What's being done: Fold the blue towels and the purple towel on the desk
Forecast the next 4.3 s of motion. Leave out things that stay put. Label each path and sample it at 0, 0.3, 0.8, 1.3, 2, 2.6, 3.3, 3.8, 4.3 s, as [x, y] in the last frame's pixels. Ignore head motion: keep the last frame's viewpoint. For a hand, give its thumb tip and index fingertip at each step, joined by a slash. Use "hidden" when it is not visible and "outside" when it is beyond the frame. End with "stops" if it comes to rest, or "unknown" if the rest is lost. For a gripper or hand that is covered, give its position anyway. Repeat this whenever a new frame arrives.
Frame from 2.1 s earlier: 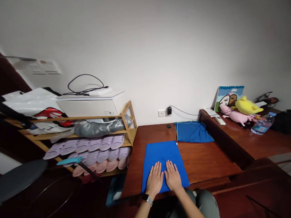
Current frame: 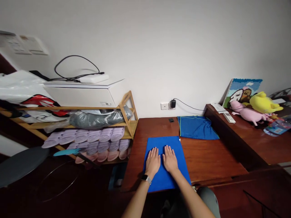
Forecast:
left hand: [159, 156]/[158, 149] [154, 157]/[153, 148] [162, 154]/[161, 146] [166, 157]/[164, 149] [159, 160]/[159, 152] [158, 164]/[156, 154] [154, 167]/[152, 157] [144, 177]/[143, 182] [146, 185]/[144, 186]
right hand: [165, 154]/[166, 147] [174, 155]/[175, 148] [172, 154]/[174, 148] [173, 154]/[174, 148] [174, 154]/[175, 147] [177, 164]/[178, 155] [180, 164]/[181, 156] [195, 170]/[191, 170] [191, 179]/[190, 178]

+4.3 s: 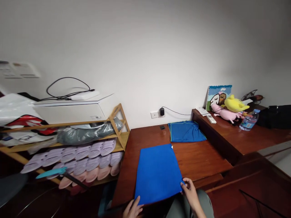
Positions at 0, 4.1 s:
left hand: [138, 195]/[137, 198] [150, 171]/[149, 166]

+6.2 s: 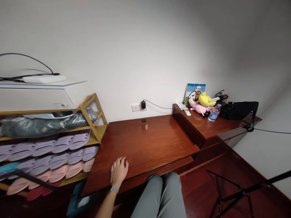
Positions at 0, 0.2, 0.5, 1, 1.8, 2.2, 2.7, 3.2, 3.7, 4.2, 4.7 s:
blue towel with white tag: hidden [227, 199] [174, 161] [115, 127] [117, 127] [111, 126] [86, 115] [137, 133] [139, 155] [146, 176] [141, 167]
purple towel: hidden [222, 172] [168, 137] [120, 120] stops
left hand: [126, 162]/[126, 158] [123, 162]/[124, 158] [116, 162]/[117, 156] [113, 167]/[115, 159] [114, 169]/[116, 159] [113, 167]/[115, 159] [112, 151]/[100, 149] [104, 148]/[106, 143] [80, 154]/[81, 156] [71, 172]/[64, 178] [108, 152]/[105, 155]

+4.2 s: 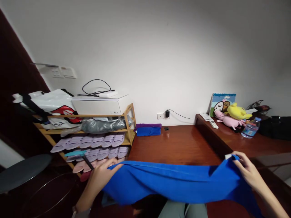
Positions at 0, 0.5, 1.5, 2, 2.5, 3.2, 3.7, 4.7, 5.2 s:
blue towel with white tag: [177, 182] [168, 172] [169, 160] stops
left hand: [121, 163]/[116, 166] [140, 152]/[138, 154] [140, 145]/[141, 144] [141, 150]/[141, 146] [157, 147]/[158, 143] [142, 150]/[138, 146] [149, 148]/[148, 142] [154, 151]/[153, 145] [140, 169]/[137, 162]
right hand: [232, 159]/[232, 157] [206, 148]/[206, 152] [198, 139]/[199, 141] [187, 146]/[186, 143] [177, 146]/[176, 141] [197, 146]/[198, 142] [188, 144]/[188, 140] [187, 148]/[186, 143] [202, 162]/[203, 157]

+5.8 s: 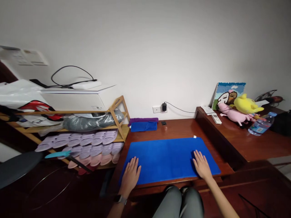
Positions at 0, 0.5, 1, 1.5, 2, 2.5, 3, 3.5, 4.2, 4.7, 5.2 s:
left hand: [140, 167]/[139, 158] [158, 146]/[156, 140] [137, 148]/[134, 142] [137, 147]/[134, 142] [138, 146]/[136, 140] [153, 146]/[152, 141] [138, 147]/[135, 142] [138, 147]/[135, 142] [159, 151]/[160, 143] [134, 162]/[132, 155] [154, 164]/[154, 155]
right hand: [194, 159]/[194, 151] [174, 144]/[174, 139] [194, 142]/[195, 137] [194, 142]/[194, 137] [192, 141]/[193, 136] [179, 144]/[179, 139] [197, 142]/[198, 137] [197, 142]/[198, 138] [176, 148]/[176, 141] [199, 158]/[200, 152] [175, 161]/[176, 153]

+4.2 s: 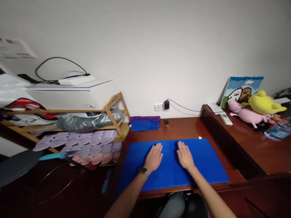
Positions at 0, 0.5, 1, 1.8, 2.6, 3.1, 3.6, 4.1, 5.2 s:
left hand: [161, 155]/[162, 146] [133, 166]/[131, 157] [155, 169]/[155, 159] [130, 175]/[127, 164] [131, 174]/[127, 164] [131, 175]/[127, 164] [130, 175]/[127, 165] [166, 154]/[166, 147] [166, 150]/[166, 143]
right hand: [179, 151]/[179, 144] [205, 163]/[205, 156] [179, 166]/[179, 156] [205, 169]/[206, 160] [206, 169]/[207, 160] [206, 169]/[206, 160] [206, 169]/[207, 160] [172, 153]/[171, 146] [171, 152]/[171, 145]

